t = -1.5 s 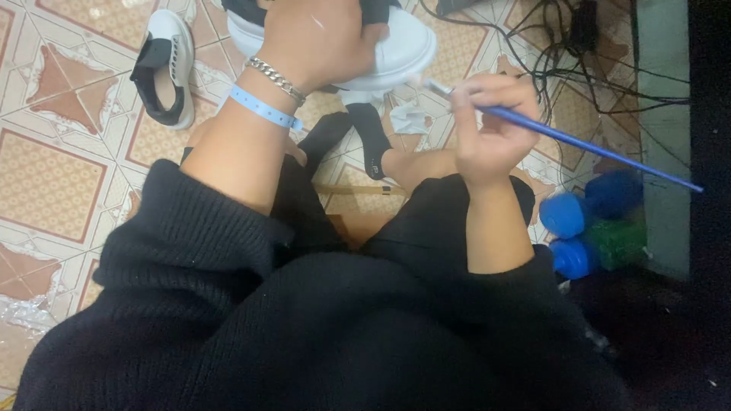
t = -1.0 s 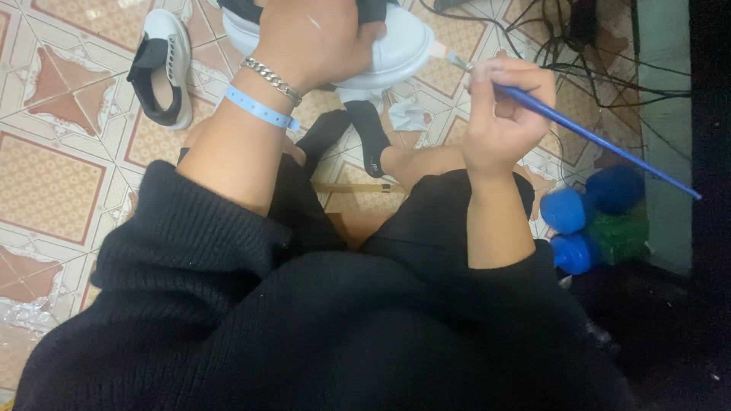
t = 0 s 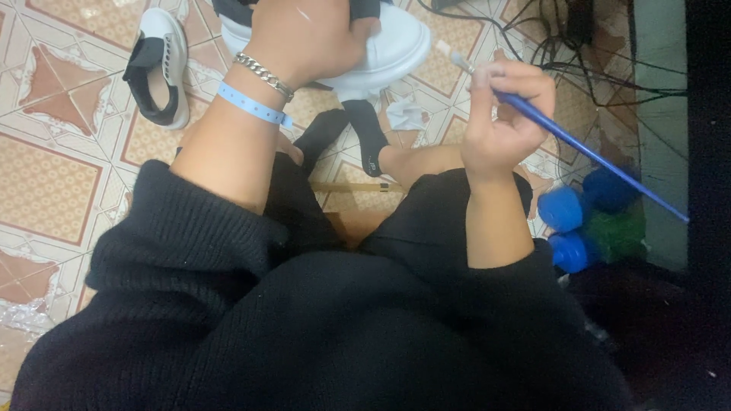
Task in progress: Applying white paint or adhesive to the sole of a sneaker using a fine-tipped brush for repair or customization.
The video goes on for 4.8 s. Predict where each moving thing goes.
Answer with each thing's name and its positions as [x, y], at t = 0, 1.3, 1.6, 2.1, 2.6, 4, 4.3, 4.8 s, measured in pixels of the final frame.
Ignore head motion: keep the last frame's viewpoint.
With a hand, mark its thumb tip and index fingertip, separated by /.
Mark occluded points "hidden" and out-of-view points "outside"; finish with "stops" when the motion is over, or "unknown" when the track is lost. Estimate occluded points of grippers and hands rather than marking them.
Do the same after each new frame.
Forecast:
white sneaker with black tongue and heel: [335, 40] [339, 43] [341, 43] [347, 44] hidden [355, 44] stops
blue-handled paintbrush: [560, 131] [578, 111] [582, 104] [587, 103] [593, 98] [588, 119] [585, 118] [593, 107]
left hand: [372, 22]/[341, 3] [376, 39]/[335, 18] [376, 41]/[325, 38] [378, 43]/[329, 34] unknown
right hand: [482, 71]/[493, 81] [487, 66]/[507, 76] [492, 62]/[510, 71] [489, 70]/[509, 81] [496, 61]/[513, 70] [493, 81]/[510, 93] [489, 82]/[506, 94] [505, 68]/[521, 80]

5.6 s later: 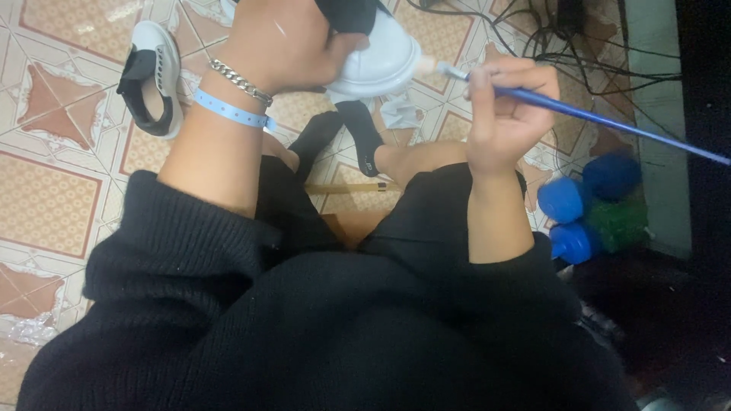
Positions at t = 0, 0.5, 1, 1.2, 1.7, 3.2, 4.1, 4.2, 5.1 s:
white sneaker with black tongue and heel: [340, 46] [339, 39] outside outside outside outside outside [356, 6] [370, 43]
blue-handled paintbrush: [571, 112] [565, 119] [592, 100] [588, 90] [589, 124] outside [583, 147] [543, 150] [527, 148]
left hand: [362, 39]/[297, 51] [363, 34]/[302, 45] outside outside [114, 12]/outside [388, 28]/outside [369, 12]/[351, 24] [367, 16]/[339, 21] [374, 30]/[338, 40]
right hand: [480, 72]/[497, 83] [476, 76]/[494, 88] [517, 49]/[533, 59] [515, 42]/[533, 54] [536, 55]/[561, 70] outside [497, 100]/[525, 110] [460, 113]/[487, 116] [435, 109]/[451, 124]

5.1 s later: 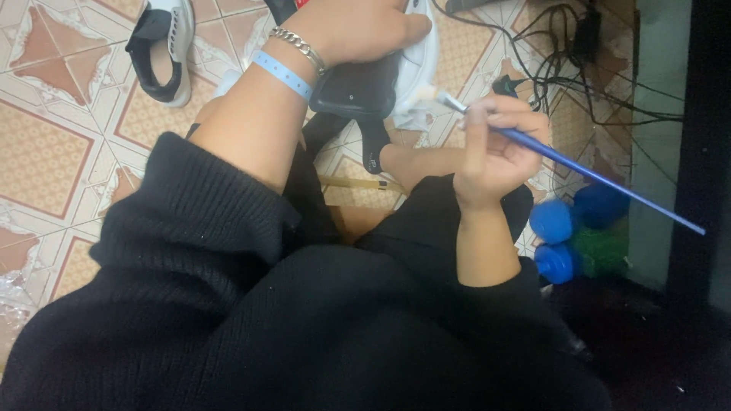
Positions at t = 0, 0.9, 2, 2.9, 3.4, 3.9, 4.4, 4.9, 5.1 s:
white sneaker with black tongue and heel: [411, 34] [413, 47] [411, 55] stops
left hand: [417, 22]/[382, 26] [419, 33]/[381, 39] [422, 41]/[375, 45] [417, 52]/[373, 48] [420, 56]/[372, 54] [422, 60]/[374, 52] [420, 63]/[370, 53] stops
right hand: [473, 110]/[488, 126] [468, 114]/[484, 126] [487, 119]/[503, 132] [485, 116]/[502, 130] [481, 111]/[496, 127] [479, 111]/[495, 125] [483, 114]/[500, 128] [483, 111]/[501, 126] [484, 106]/[500, 123]

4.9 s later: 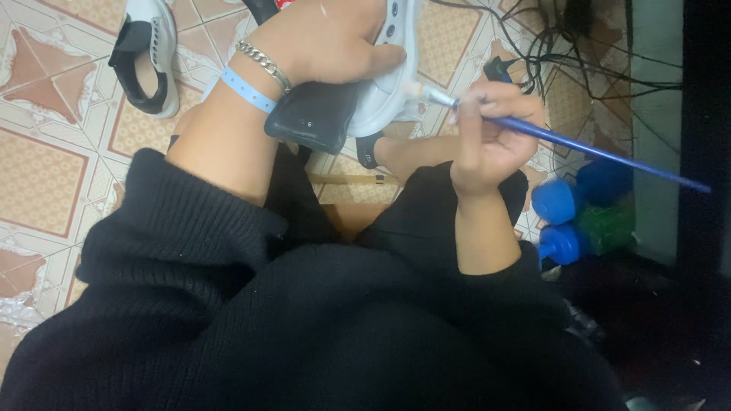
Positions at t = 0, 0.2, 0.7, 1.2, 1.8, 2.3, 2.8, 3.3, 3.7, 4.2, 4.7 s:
white sneaker with black tongue and heel: [392, 43] [391, 43] [391, 41] [394, 40] [395, 32] [397, 27] outside [406, 18] [408, 24] [406, 27] [407, 31]
blue-handled paintbrush: [555, 138] [554, 136] [562, 129] [558, 128] [564, 136] [564, 128] [655, 159] outside outside outside outside
left hand: [398, 52]/[344, 49] [396, 53]/[343, 46] [396, 52]/[340, 42] [395, 54]/[341, 44] [395, 49]/[338, 42] [397, 52]/[338, 38] [399, 25]/outside outside [409, 18]/outside [408, 20]/outside [401, 41]/[390, 27]
right hand: [463, 96]/[482, 110] [464, 91]/[482, 107] [470, 91]/[487, 105] [471, 95]/[488, 107] [466, 98]/[482, 111] [477, 93]/[494, 107] [604, 81]/[636, 98] outside outside outside [643, 37]/[665, 62]

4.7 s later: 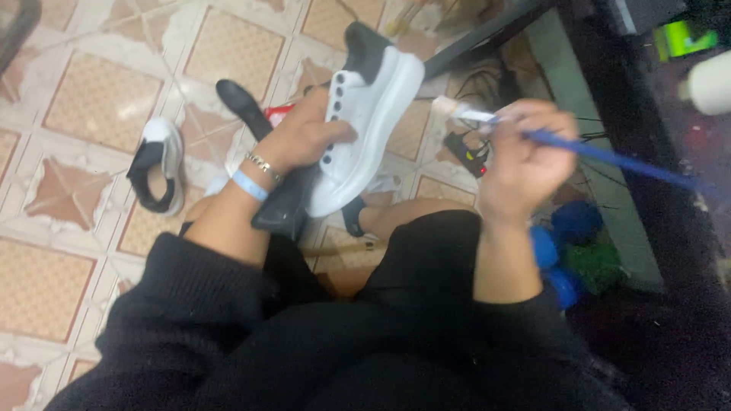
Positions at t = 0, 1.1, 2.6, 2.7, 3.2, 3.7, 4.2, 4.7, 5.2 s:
white sneaker with black tongue and heel: [360, 126] [355, 132] [360, 143] [359, 145] [359, 145] [357, 145] [352, 141] stops
blue-handled paintbrush: [577, 147] [484, 187] [476, 174] [479, 180] [478, 176] [483, 181] [483, 181] [479, 188] [484, 187]
left hand: [356, 133]/[346, 125] [346, 132]/[327, 122] [354, 141]/[338, 134] [352, 142]/[338, 134] [350, 145]/[337, 133] [348, 144]/[326, 133] [341, 136]/[315, 128] [340, 133]/[314, 127] [341, 136]/[323, 127]
right hand: [507, 113]/[527, 126] [408, 168]/[424, 174] [407, 158]/[421, 165] [409, 161]/[423, 167] [408, 157]/[422, 163] [410, 161]/[423, 168] [407, 162]/[421, 170] [397, 175]/[412, 178] [401, 166]/[414, 172]

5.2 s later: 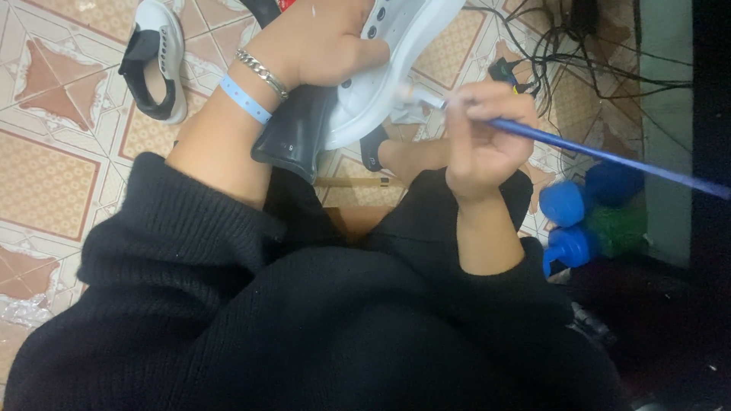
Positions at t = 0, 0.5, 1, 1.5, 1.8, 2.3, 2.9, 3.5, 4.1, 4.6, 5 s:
white sneaker with black tongue and heel: [386, 55] [387, 56] [385, 48] [388, 46] [391, 46] [392, 46] [379, 40] [390, 21] [413, 71] [412, 71] [414, 80]
blue-handled paintbrush: [562, 143] [562, 142] [559, 139] [569, 131] [576, 136] [570, 138] [568, 148] [690, 153] outside outside outside
left hand: [375, 47]/[353, 32] [376, 47]/[350, 31] [371, 36]/[346, 23] [371, 40]/[365, 26] [374, 46]/[367, 27] [374, 46]/[363, 31] [373, 22]/[356, 16] [378, 33]/[366, 27] [411, 71]/[424, 40] [408, 72]/[421, 49] [413, 79]/[428, 50]
right hand: [452, 99]/[470, 110] [449, 94]/[465, 106] [457, 104]/[476, 115] [474, 94]/[492, 104] [482, 86]/[500, 99] [474, 87]/[492, 98] [467, 96]/[486, 111] [630, 71]/[689, 87] outside outside outside

